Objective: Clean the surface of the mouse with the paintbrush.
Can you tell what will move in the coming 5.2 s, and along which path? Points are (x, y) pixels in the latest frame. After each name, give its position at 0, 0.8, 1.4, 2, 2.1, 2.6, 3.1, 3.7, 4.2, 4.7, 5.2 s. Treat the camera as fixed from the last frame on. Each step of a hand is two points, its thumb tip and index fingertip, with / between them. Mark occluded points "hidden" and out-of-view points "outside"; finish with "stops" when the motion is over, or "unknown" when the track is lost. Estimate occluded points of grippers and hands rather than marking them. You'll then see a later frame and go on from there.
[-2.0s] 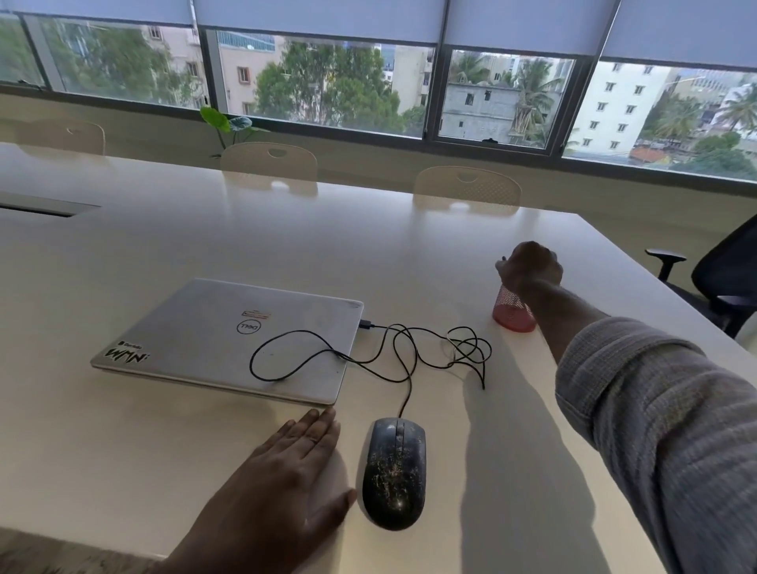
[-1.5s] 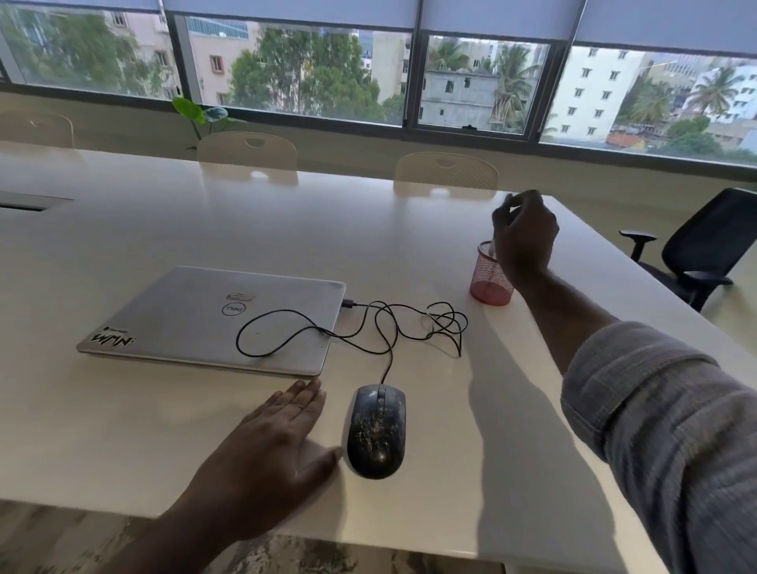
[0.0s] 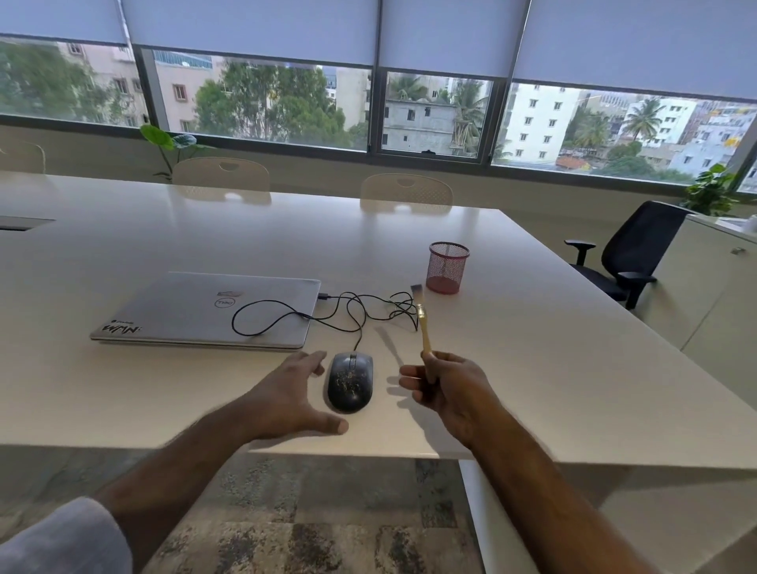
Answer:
small wooden-handled paintbrush: (423, 324) (384, 333) (403, 338) (419, 358) (422, 361) (420, 395) (374, 443) (440, 503) (427, 559) (434, 537) (404, 543)
black wired computer mouse: (350, 382) (356, 383) (371, 394) (387, 414) (390, 422) (387, 462) (325, 515) outside outside outside outside
left hand: (347, 429)/(324, 349) (355, 425)/(348, 369) (376, 437)/(357, 367) (397, 464)/(377, 370) (401, 478)/(380, 378) (405, 539)/(363, 400) outside/(328, 452) outside/(319, 518) outside/(329, 528) outside/(330, 527) outside/(330, 532)
right hand: (425, 359)/(416, 360) (391, 363)/(381, 367) (409, 372)/(396, 377) (428, 396)/(412, 404) (432, 400)/(417, 409) (433, 439)/(420, 450) (385, 491)/(372, 496) (466, 502)/(458, 494) (459, 522)/(448, 535) (454, 505)/(449, 518) (427, 505)/(420, 520)

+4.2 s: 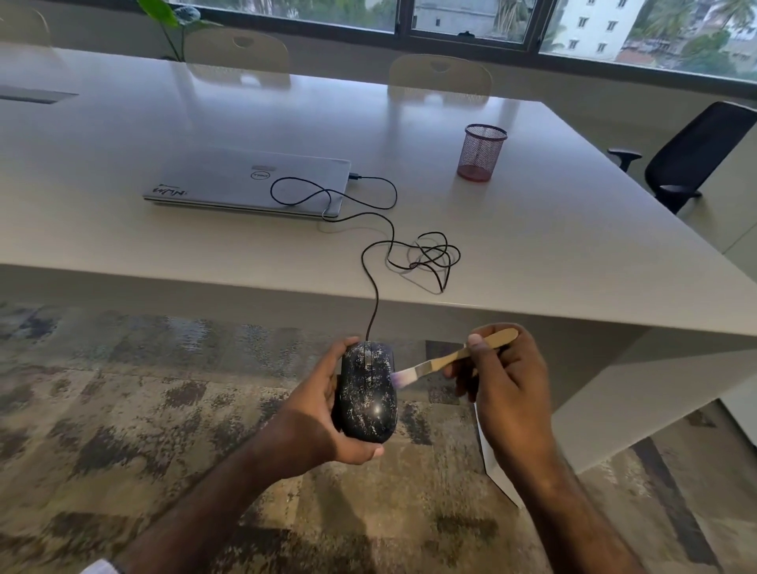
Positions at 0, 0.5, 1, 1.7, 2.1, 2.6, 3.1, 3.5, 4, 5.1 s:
small wooden-handled paintbrush: (452, 357) (459, 343) (433, 345) (431, 345) (438, 340) (448, 329) (440, 325) (433, 326) (431, 322) (425, 325)
right hand: (480, 335)/(471, 341) (477, 323)/(473, 329) (454, 322)/(448, 329) (447, 319)/(445, 328) (452, 317)/(452, 325) (460, 308)/(458, 317) (454, 302)/(451, 311) (446, 302)/(443, 311) (445, 300)/(441, 307) (440, 301)/(436, 308)

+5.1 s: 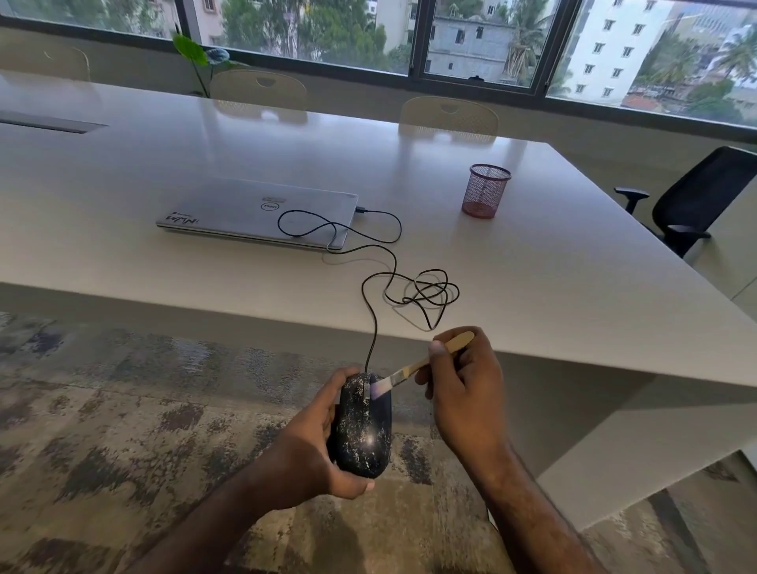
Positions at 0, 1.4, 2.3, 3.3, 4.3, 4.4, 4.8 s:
small wooden-handled paintbrush: (421, 365) (424, 363) (421, 371) (420, 367) (430, 376) (427, 389) (430, 393)
black wired computer mouse: (362, 426) (359, 430) (359, 432) (359, 428) (362, 412) stops
left hand: (369, 493)/(368, 375) (367, 500)/(369, 380) (366, 500)/(366, 380) (367, 494)/(371, 381) (371, 478)/(373, 367) (371, 476)/(371, 365) (369, 472)/(367, 363)
right hand: (437, 340)/(434, 347) (442, 343)/(439, 351) (434, 345)/(431, 354) (429, 352)/(427, 360) (441, 361)/(439, 375) (435, 369)/(436, 388) (438, 376)/(438, 392)

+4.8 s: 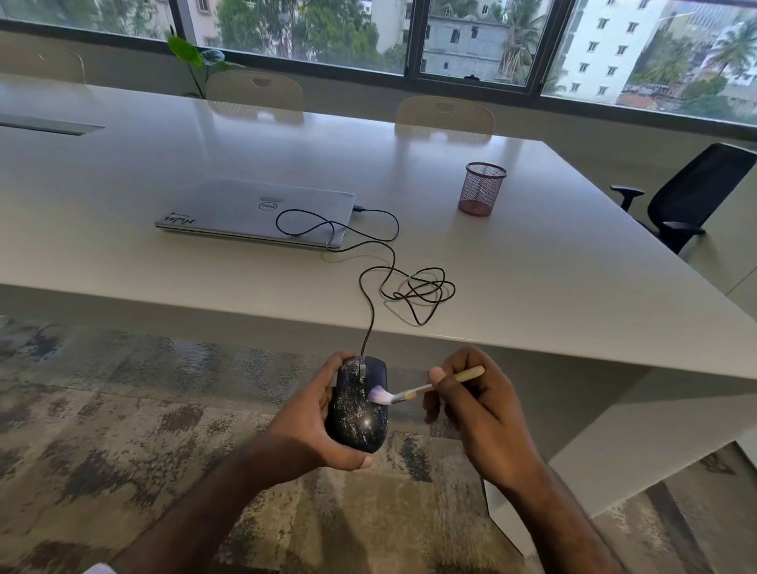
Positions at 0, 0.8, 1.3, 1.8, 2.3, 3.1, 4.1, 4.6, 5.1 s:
small wooden-handled paintbrush: (428, 387) (445, 375) (443, 370) (436, 381) (435, 395) (435, 398) (424, 374) (396, 398) (398, 410)
black wired computer mouse: (358, 404) (351, 392) (349, 388) (349, 377) (347, 376) (351, 377) stops
left hand: (369, 466)/(365, 359) (361, 452)/(359, 350) (360, 446)/(360, 348) (358, 434)/(360, 343) (358, 435)/(359, 342) (362, 442)/(356, 339) stops
right hand: (435, 370)/(435, 386) (468, 354)/(457, 375) (469, 353)/(457, 370) (461, 364)/(454, 381) (457, 374)/(452, 390) (449, 370)/(448, 391) (436, 365)/(430, 366) (407, 385)/(405, 391) (407, 395)/(406, 399)

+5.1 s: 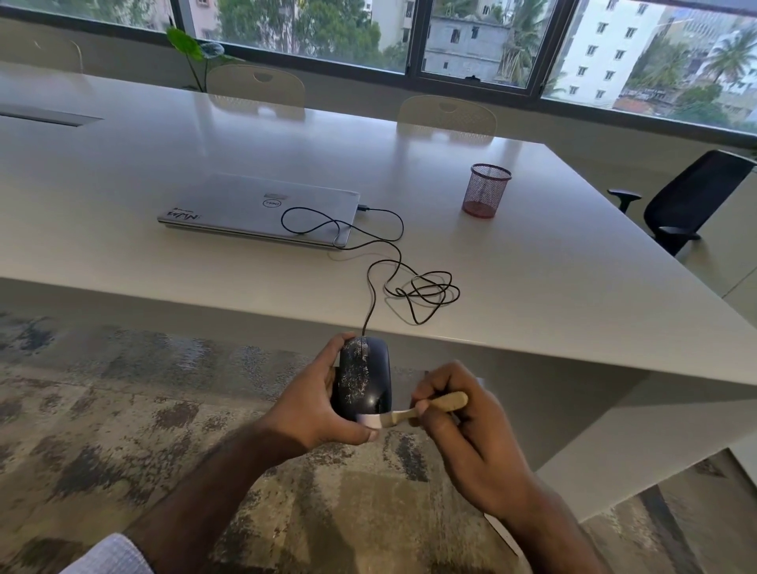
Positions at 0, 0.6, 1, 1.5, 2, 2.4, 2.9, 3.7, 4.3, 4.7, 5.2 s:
small wooden-handled paintbrush: (410, 413) (438, 398) (442, 394) (421, 407) (432, 407) (403, 396) (396, 413) (390, 403) (417, 390) (421, 395) (411, 407)
black wired computer mouse: (362, 380) (359, 381) (357, 380) (363, 379) (360, 378) (367, 379) (376, 385) (381, 389) (380, 382) stops
left hand: (374, 441)/(367, 341) (368, 444)/(364, 343) (366, 445)/(360, 342) (373, 448)/(364, 341) (371, 446)/(364, 341) (381, 442)/(368, 340) (389, 442)/(364, 336) (397, 447)/(373, 339) (397, 439)/(370, 336) stops
right hand: (420, 398)/(418, 402) (450, 386)/(445, 386) (452, 382)/(449, 383) (433, 395)/(427, 396) (440, 391)/(434, 394) (415, 390)/(409, 391) (403, 405)/(398, 405) (393, 399)/(388, 401) (419, 386)/(415, 393) (422, 392)/(419, 398) (413, 403)/(410, 409)

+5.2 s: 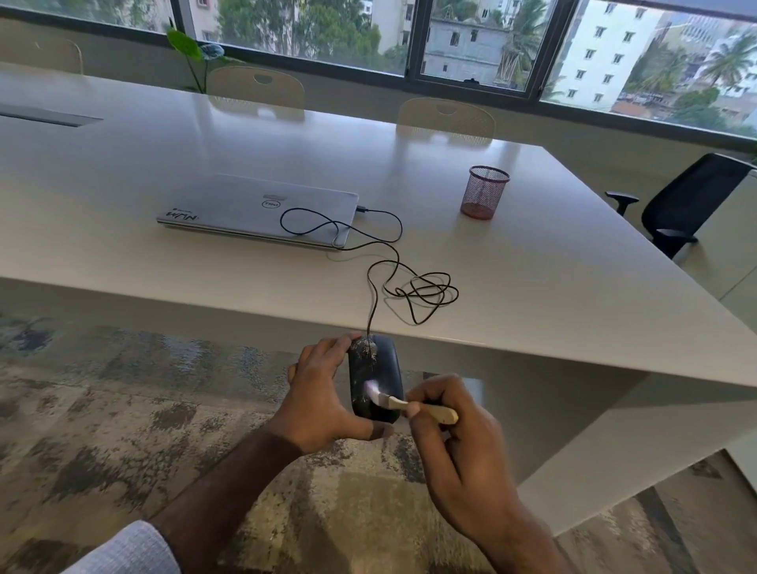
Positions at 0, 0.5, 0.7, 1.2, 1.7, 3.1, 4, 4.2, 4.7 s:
small wooden-handled paintbrush: (408, 407) (409, 414) (411, 414) (389, 408) (394, 394) (407, 400) (462, 383) (458, 389) (455, 367)
left hand: (392, 434)/(364, 331) (392, 434)/(363, 331) (391, 437)/(364, 332) (391, 438)/(367, 335) (390, 437)/(364, 334) (390, 439)/(367, 334) (386, 441)/(359, 336) (385, 441)/(359, 337) (383, 452)/(370, 341)
right hand: (410, 403)/(407, 409) (413, 412)/(410, 413) (417, 410)/(413, 412) (390, 403)/(389, 409) (396, 391)/(393, 394) (414, 392)/(411, 397) (467, 372)/(462, 375) (471, 378)/(465, 379) (459, 368)/(442, 355)

